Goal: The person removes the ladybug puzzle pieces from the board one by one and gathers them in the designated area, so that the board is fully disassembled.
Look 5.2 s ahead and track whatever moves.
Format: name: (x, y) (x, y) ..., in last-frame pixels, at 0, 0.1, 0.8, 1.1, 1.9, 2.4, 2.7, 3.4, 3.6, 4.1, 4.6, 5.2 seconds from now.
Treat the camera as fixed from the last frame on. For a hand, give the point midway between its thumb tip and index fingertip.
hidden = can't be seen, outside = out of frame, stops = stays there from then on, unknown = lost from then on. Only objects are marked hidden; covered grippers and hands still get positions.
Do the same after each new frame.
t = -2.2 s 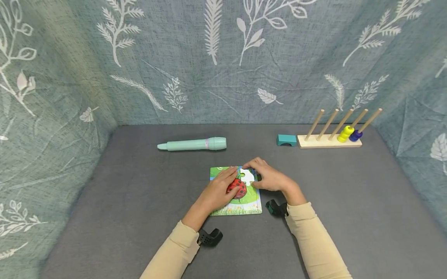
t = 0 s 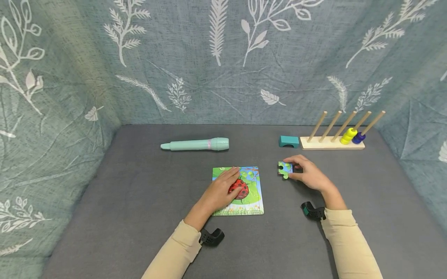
blue and green corner puzzle piece: (285, 169) (291, 168) (320, 168) (328, 170) stops
right hand: (275, 166) (280, 166) (308, 166) (317, 168) (317, 168) (317, 165) (307, 160) (262, 163) (252, 166) (236, 168) (232, 171) (230, 172)

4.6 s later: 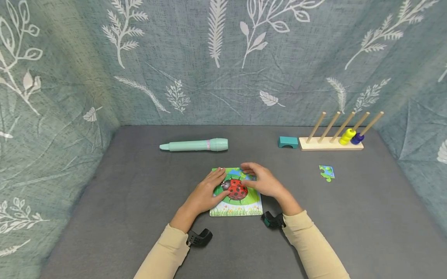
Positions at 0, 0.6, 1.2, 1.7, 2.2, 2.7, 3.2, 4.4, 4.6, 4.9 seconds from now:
blue, green and red edge puzzle piece: (234, 174) (234, 174) (234, 174) (235, 174) (235, 174) (238, 172) (244, 172) (300, 169) (303, 170) (305, 170)
right hand: (231, 172) (229, 174) (228, 174) (228, 175) (228, 174) (231, 172) (237, 171) (292, 168) (295, 168) (297, 168)

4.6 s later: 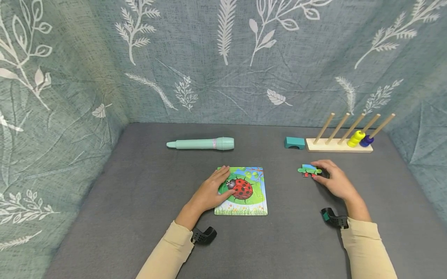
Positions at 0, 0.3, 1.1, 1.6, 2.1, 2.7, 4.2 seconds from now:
right hand: (301, 168) (303, 169) (303, 169) (302, 167) (288, 167) (256, 173) (221, 178)

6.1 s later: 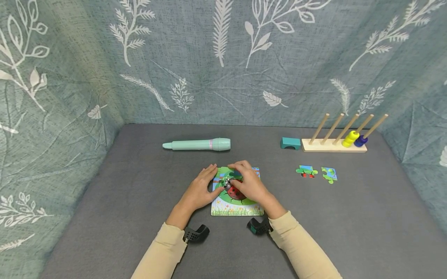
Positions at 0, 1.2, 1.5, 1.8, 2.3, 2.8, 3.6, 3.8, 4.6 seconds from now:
green corner puzzle piece with ladybug antennae: (224, 174) (274, 168) (280, 167) (284, 168) stops
right hand: (220, 172) (266, 165) (273, 165) (276, 165) (277, 167) (276, 166) (247, 175) (241, 181) (240, 186)

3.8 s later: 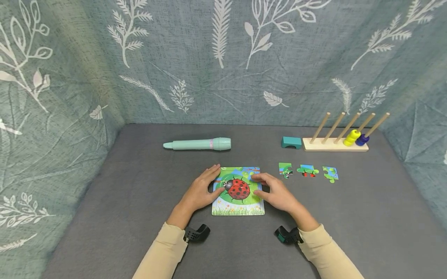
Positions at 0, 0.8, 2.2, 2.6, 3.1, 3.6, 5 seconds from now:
red-spotted and light green puzzle piece: (251, 190) (251, 190) (251, 189) (252, 187) (268, 186) (301, 188) (334, 193)
left hand: (214, 177) (232, 193) stops
right hand: (243, 182) (242, 188) (243, 187) (246, 186) (260, 185) (292, 185) (323, 191)

